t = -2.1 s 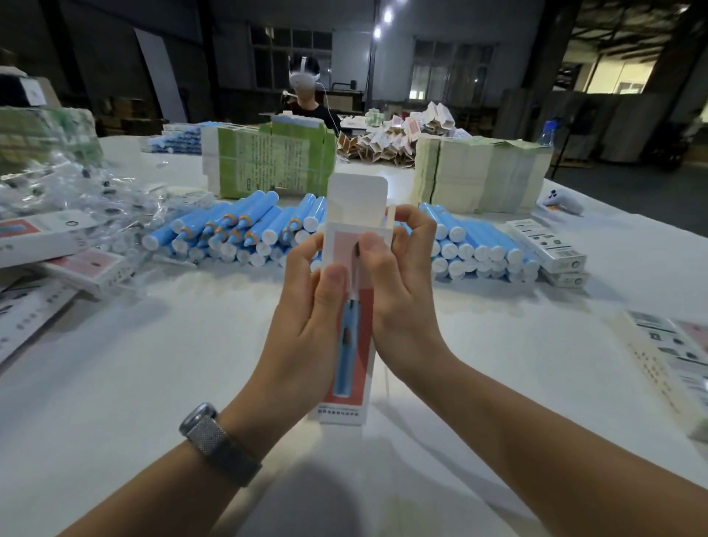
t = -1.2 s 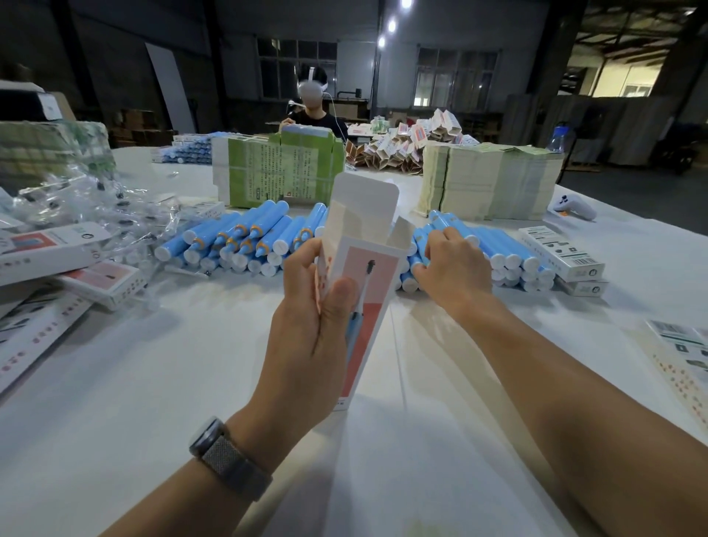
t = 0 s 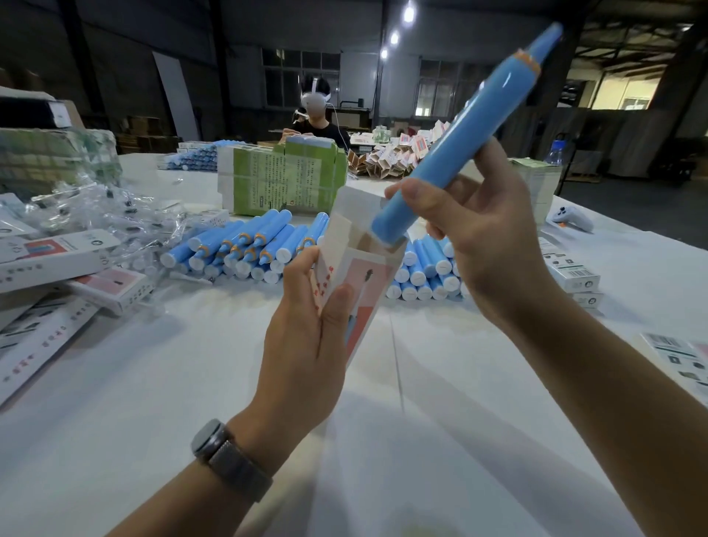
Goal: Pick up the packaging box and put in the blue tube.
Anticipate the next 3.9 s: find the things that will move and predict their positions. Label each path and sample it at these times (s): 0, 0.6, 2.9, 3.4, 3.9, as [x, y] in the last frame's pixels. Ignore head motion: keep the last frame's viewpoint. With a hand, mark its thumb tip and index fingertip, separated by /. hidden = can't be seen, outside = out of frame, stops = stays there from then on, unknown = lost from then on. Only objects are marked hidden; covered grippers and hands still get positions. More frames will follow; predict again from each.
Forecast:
white and red toothbrush box: [356, 290] [361, 289] hidden [226, 248] [296, 279]
blue toothbrush handle tube: [467, 133] [412, 167] hidden hidden hidden
right hand: [399, 179]/[428, 148] [362, 222]/[377, 216] unknown

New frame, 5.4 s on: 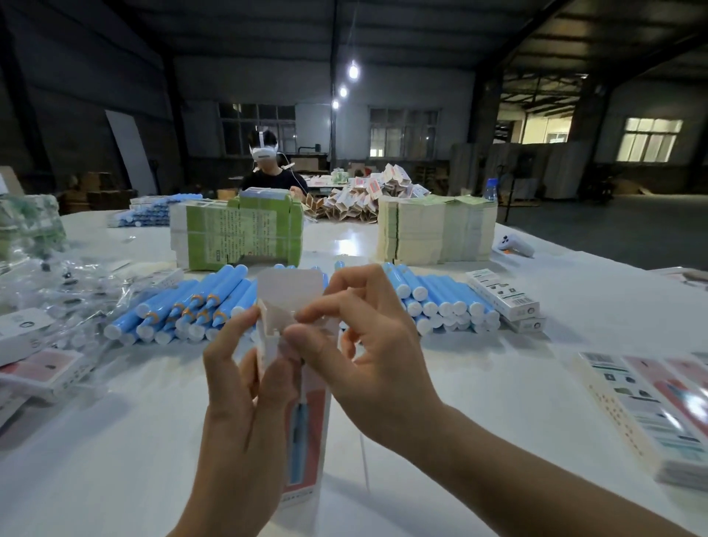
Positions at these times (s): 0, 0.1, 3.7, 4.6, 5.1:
white and red toothbrush box: [299, 399] [303, 394] outside outside outside
left hand: [284, 359]/[257, 306] [281, 360]/[259, 307] [337, 345]/[355, 331] [334, 350]/[338, 359] [318, 348]/[326, 353]
right hand: [289, 321]/[297, 312] [293, 322]/[291, 315] [365, 333]/[351, 337] [360, 352]/[341, 344] [362, 352]/[335, 335]

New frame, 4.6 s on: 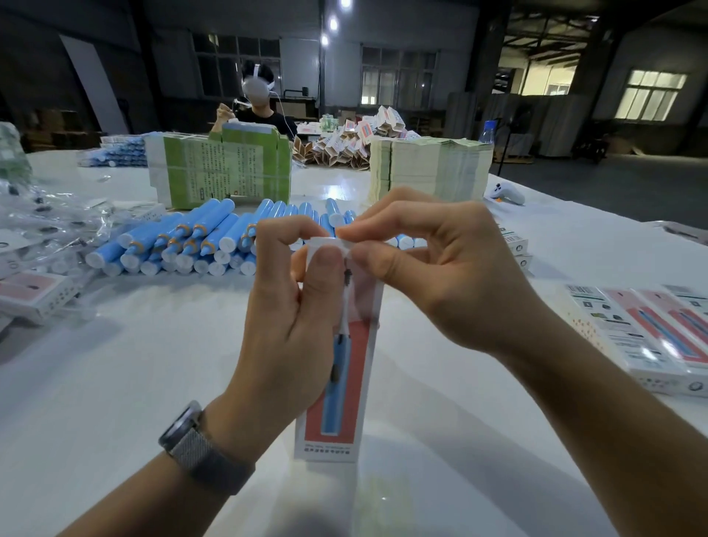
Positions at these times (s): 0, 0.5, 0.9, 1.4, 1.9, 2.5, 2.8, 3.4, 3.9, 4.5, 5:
white and red toothbrush box: [343, 349] [348, 354] [366, 360] [497, 317] [575, 352] [564, 316] stops
white and red toothbrush box: hidden hidden hidden hidden hidden hidden outside outside [80, 233] [134, 280] [107, 267]
left hand: [332, 240]/[336, 243] [314, 244]/[323, 246] [330, 232]/[339, 233] [300, 262]/[321, 247] [296, 274]/[316, 271] [322, 291]/[340, 283] [228, 273]/[240, 273] outside [181, 235]/[156, 217] [220, 254]/[232, 226] [214, 240]/[221, 213]
right hand: [357, 249]/[338, 240] [358, 256]/[331, 239] [321, 288]/[338, 209] [436, 283]/[450, 250] [549, 307]/[537, 284] [349, 255]/[364, 280] [226, 240]/[241, 275] [183, 321]/[190, 343] [234, 261]/[235, 285] [291, 216]/[292, 216] [303, 199]/[315, 205]

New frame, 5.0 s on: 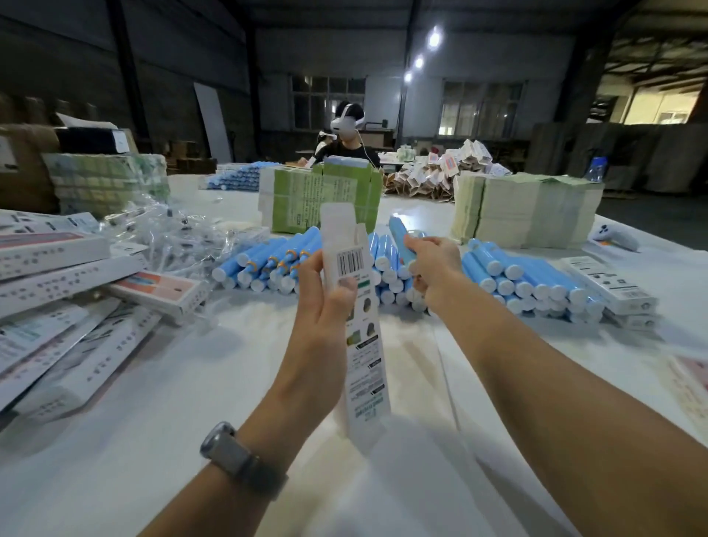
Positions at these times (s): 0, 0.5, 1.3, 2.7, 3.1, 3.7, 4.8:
white and red toothbrush box: [358, 332] [464, 365] [450, 372] [209, 264] [157, 267] [250, 254] [412, 329]
blue toothbrush handle tube: [403, 241] [598, 180] [463, 248] hidden hidden hidden hidden
left hand: [352, 281]/[358, 255] [424, 323]/[409, 280] [412, 344]/[406, 294] [315, 289]/[303, 245] [295, 277]/[283, 241] [298, 297]/[288, 261] [379, 327]/[374, 292]
right hand: [405, 237]/[415, 242] [542, 207]/[548, 179] [427, 285]/[446, 235] unknown

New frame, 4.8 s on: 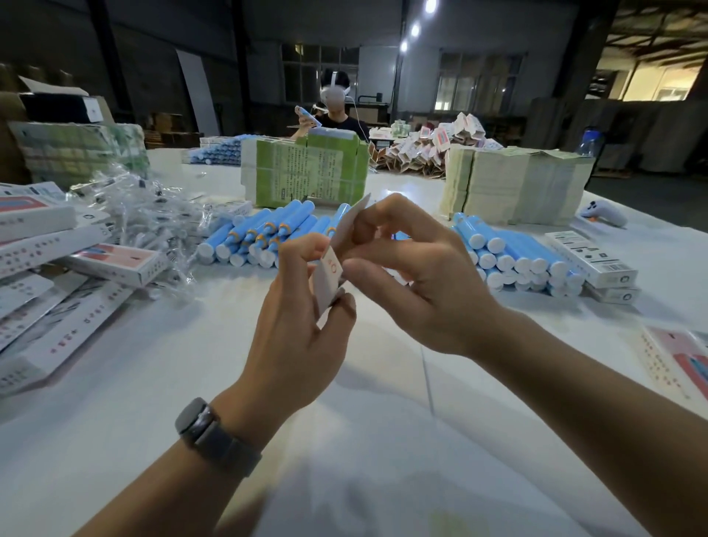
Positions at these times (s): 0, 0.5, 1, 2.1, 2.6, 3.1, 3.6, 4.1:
white and red toothbrush box: [332, 277] [338, 310] [339, 327] [353, 352] [357, 353] [359, 352] [369, 352] [355, 353]
left hand: [345, 294]/[336, 257] [325, 259]/[329, 229] [330, 239]/[336, 241] [336, 250]/[348, 244] [346, 247]/[339, 246] [358, 263]/[340, 239] [376, 274]/[359, 236] [349, 259]/[333, 247]
right hand: [349, 251]/[341, 256] [356, 245]/[360, 205] [360, 245]/[341, 233] [352, 259]/[344, 245] [360, 260]/[358, 250] [356, 253]/[351, 247] [376, 241]/[374, 239] [357, 243]/[339, 226]

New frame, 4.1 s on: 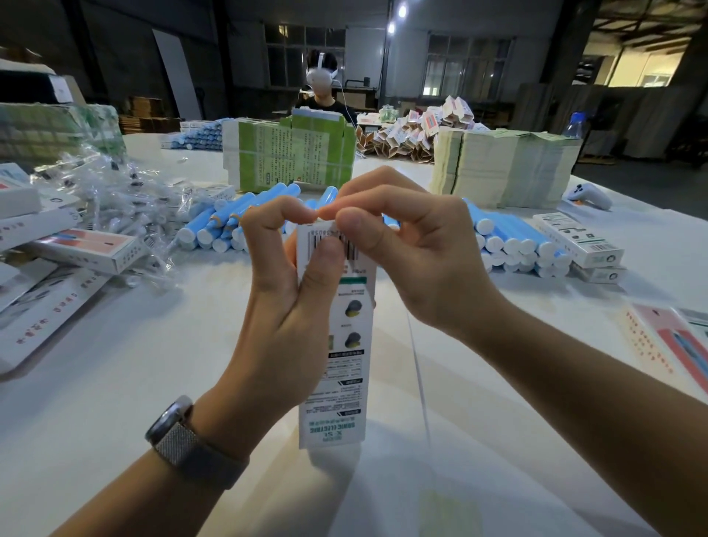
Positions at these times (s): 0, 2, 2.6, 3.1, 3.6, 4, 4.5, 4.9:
white and red toothbrush box: [341, 334] hidden hidden hidden hidden outside stops
white and red toothbrush box: [19, 197] [19, 197] [19, 197] outside [228, 130] [357, 205] [328, 222] [373, 233]
blue toothbrush handle tube: hidden hidden hidden hidden hidden hidden [418, 220] [441, 225]

